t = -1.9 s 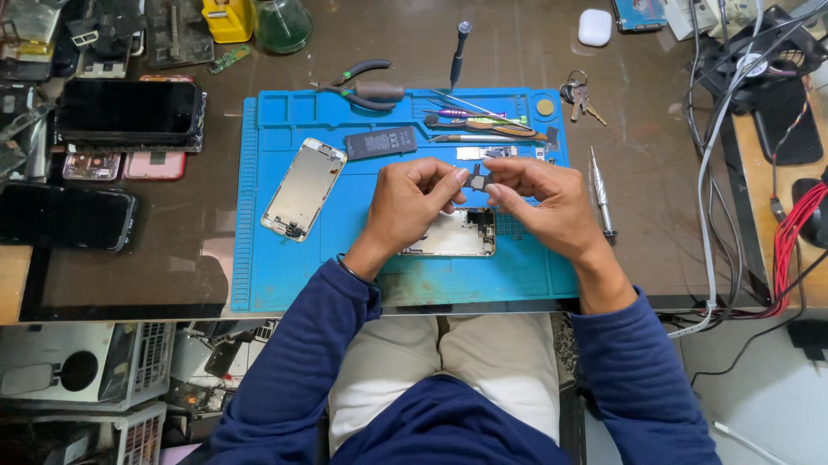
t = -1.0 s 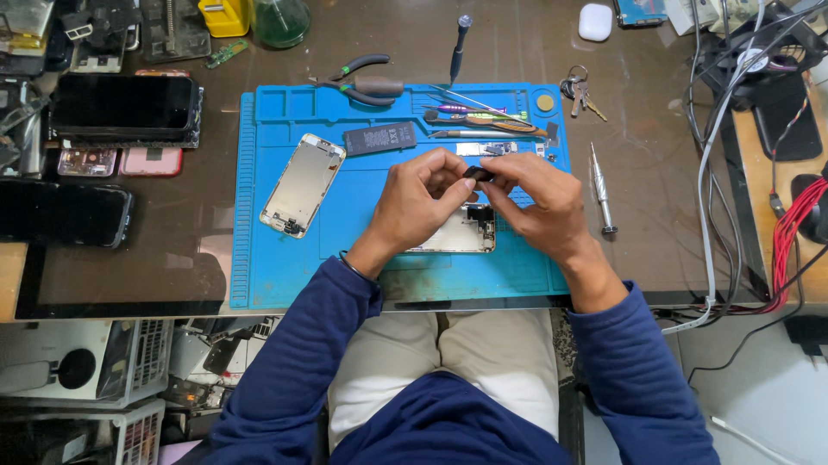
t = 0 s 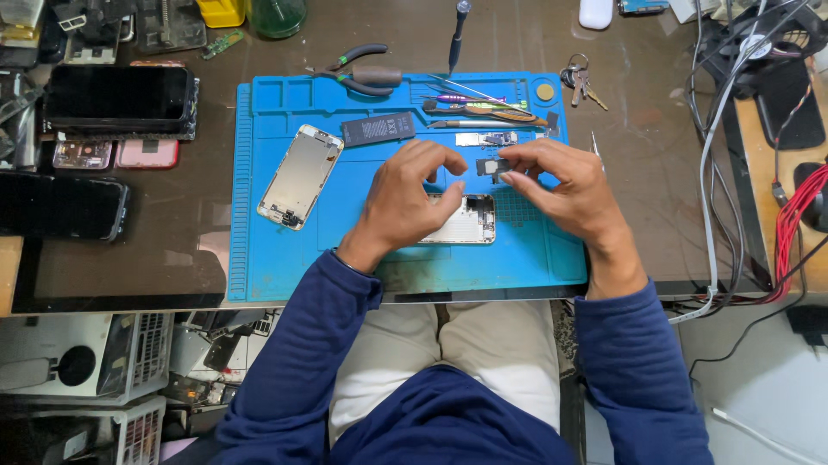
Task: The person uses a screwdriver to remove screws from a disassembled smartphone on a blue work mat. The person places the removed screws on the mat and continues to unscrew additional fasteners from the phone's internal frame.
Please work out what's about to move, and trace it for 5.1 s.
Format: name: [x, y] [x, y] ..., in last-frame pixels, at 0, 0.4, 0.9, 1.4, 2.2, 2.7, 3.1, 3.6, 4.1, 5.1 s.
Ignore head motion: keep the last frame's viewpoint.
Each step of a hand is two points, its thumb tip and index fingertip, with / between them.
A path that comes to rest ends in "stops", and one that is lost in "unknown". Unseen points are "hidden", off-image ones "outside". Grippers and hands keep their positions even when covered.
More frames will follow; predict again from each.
small black and silver phone component: [490, 167] [492, 202] [477, 201] [476, 202] [476, 201] [477, 202] [477, 202] [463, 194] stops
left hand: [460, 184]/[464, 170] [467, 198]/[471, 193] [466, 199]/[468, 192] [467, 200]/[467, 190] [467, 197]/[464, 189] [467, 196]/[464, 185] [472, 248]/[469, 210] [457, 237]/[454, 200] [457, 236]/[456, 199] [459, 235]/[452, 194]
right hand: [508, 173]/[503, 154] [509, 204]/[502, 190] [491, 209]/[484, 194] [494, 208]/[485, 194] [495, 206]/[486, 195] [516, 207]/[491, 210] [514, 214]/[493, 210] [499, 207]/[476, 201] [508, 203]/[474, 200] [514, 200]/[486, 199]

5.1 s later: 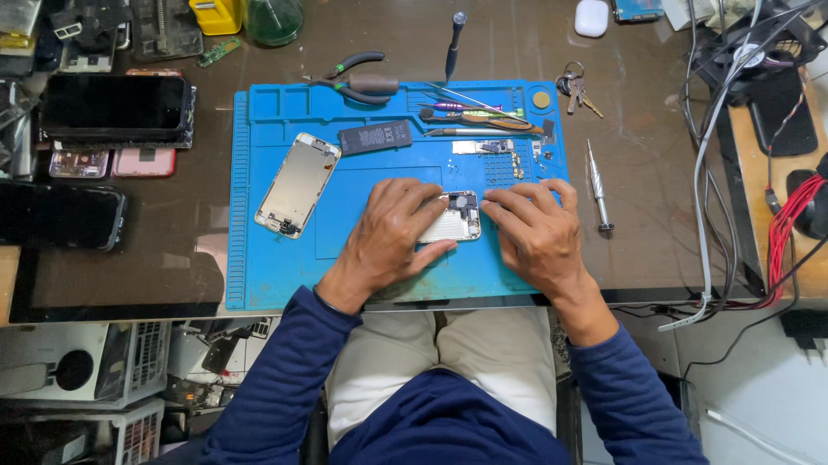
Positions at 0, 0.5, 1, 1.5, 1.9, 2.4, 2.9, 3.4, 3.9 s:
left hand: [456, 243]/[449, 203] [455, 241]/[452, 204] [453, 223]/[450, 203] [450, 206]/[448, 198] [454, 204]/[450, 198] [454, 203]/[449, 198] [453, 202]/[449, 197] [444, 211]/[443, 206] [444, 206]/[442, 208]
right hand: [510, 209]/[483, 207] [510, 210]/[481, 205] [492, 209]/[476, 203] [472, 202]/[475, 195] [488, 209]/[478, 208] [490, 213]/[477, 211] stops

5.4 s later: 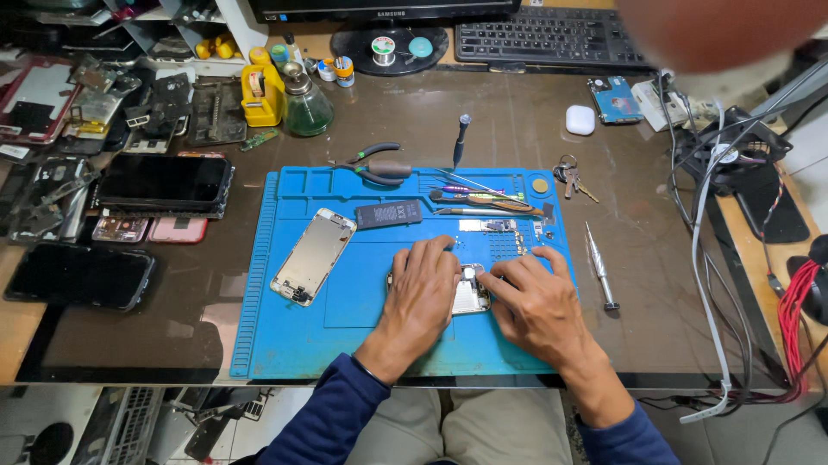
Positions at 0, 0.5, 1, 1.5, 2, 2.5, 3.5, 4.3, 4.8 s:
left hand: [455, 276]/[452, 277] [445, 287]/[447, 282] [448, 291]/[459, 277] [448, 294]/[460, 278] [447, 291]/[459, 278] [448, 296]/[456, 273] [465, 315]/[465, 274] [477, 308]/[467, 264] [474, 309]/[467, 265]
right hand: [503, 289]/[479, 281] [503, 287]/[481, 280] [502, 287]/[480, 280] [499, 285]/[478, 279] [496, 288]/[470, 281] [493, 286]/[469, 282] [503, 278]/[478, 278] [502, 280]/[480, 279] [515, 279]/[493, 269]

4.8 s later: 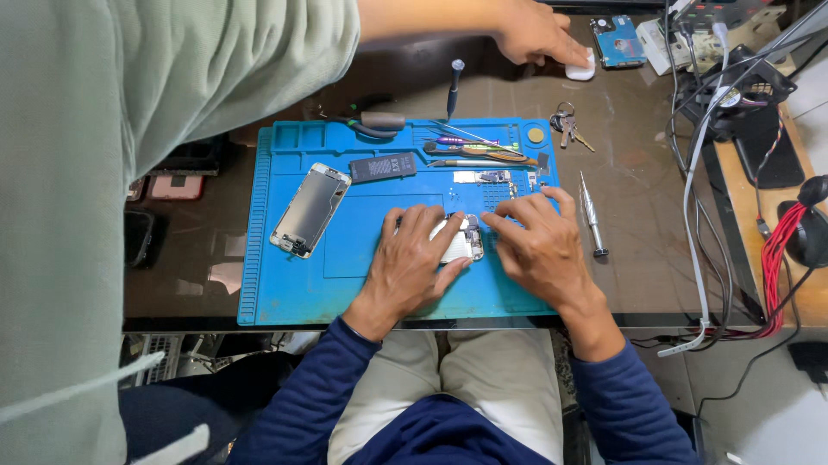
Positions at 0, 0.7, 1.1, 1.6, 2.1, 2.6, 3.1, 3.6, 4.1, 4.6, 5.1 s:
silver precision screwdriver: [590, 213] [593, 211] [612, 186] [636, 199] [538, 182] [530, 189] [523, 193] [511, 193] [507, 192] [520, 199] [527, 230]
left hand: [467, 258]/[460, 216] [465, 266]/[462, 221] [464, 262]/[458, 226] [461, 264]/[459, 225] [459, 268]/[459, 230] [459, 268]/[458, 232] [460, 265]/[460, 227] [460, 262]/[458, 226] [459, 262]/[458, 224] [458, 253]/[455, 229] [459, 244]/[452, 230]
right hand: [507, 228]/[486, 219] [596, 227]/[609, 238] [621, 196]/[629, 198] [675, 188]/[660, 194] [528, 189]/[565, 151] [516, 196]/[553, 171] [512, 201]/[545, 178] [501, 202]/[530, 181] [496, 201]/[522, 181] [513, 208]/[542, 182] [518, 239]/[554, 215]

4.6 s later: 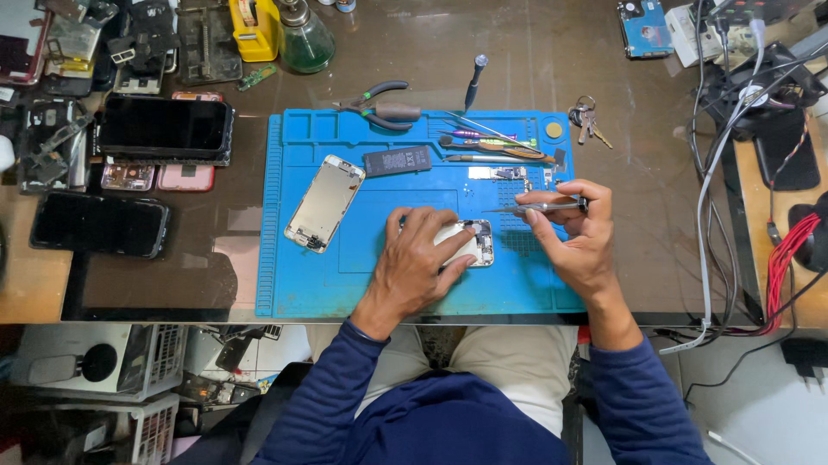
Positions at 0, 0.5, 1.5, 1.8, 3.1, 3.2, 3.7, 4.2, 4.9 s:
silver precision screwdriver: [540, 208] [544, 239] [541, 242] [539, 244] [537, 235] [537, 235] [506, 213] [501, 217] [504, 208]
left hand: [474, 257]/[471, 233] [475, 248]/[469, 235] [475, 240]/[475, 239] [476, 240]/[474, 239] [484, 269]/[473, 231] [481, 268]/[473, 231] [479, 267]/[473, 232] stops
right hand: [532, 214]/[562, 191] [534, 246]/[573, 224] [532, 251]/[569, 229] [530, 251]/[565, 231] [522, 234]/[554, 220] [522, 234]/[553, 220] [508, 219]/[506, 193] [498, 224]/[482, 201] [498, 215]/[495, 189]

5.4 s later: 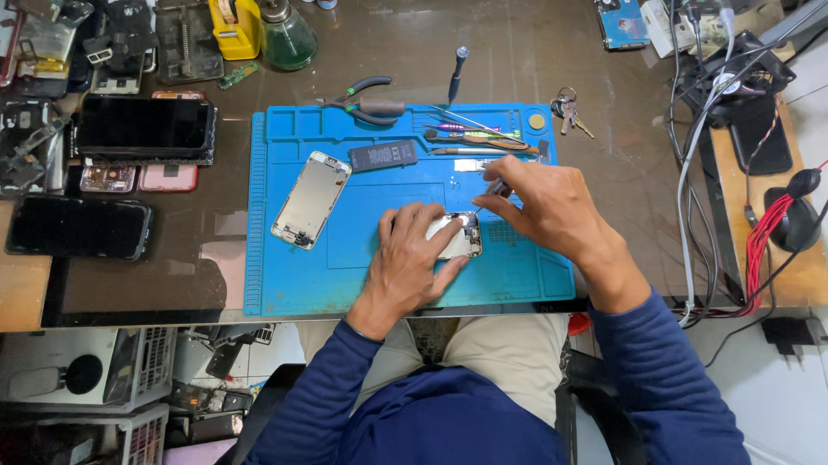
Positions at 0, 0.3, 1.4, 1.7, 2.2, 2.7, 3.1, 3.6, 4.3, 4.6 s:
silver precision screwdriver: [492, 192] [490, 195] [496, 195] [507, 192] [531, 203] [533, 202] [523, 193] [516, 214] [516, 195] [523, 216]
left hand: [464, 257]/[459, 224] [464, 258]/[460, 225] [463, 258]/[458, 223] [463, 258]/[458, 223] [463, 258]/[459, 222] [464, 258]/[459, 223] [464, 257]/[459, 222] [453, 237]/[447, 224] [427, 209]/[410, 220] [457, 242]/[444, 243]
right hand: [487, 199]/[490, 179] [477, 204]/[479, 180] [490, 203]/[480, 167] [498, 196]/[500, 152] [526, 203]/[551, 176] [529, 202]/[555, 177] [516, 194]/[543, 166] [515, 215]/[539, 185] [512, 197]/[538, 171] [519, 219]/[543, 191]

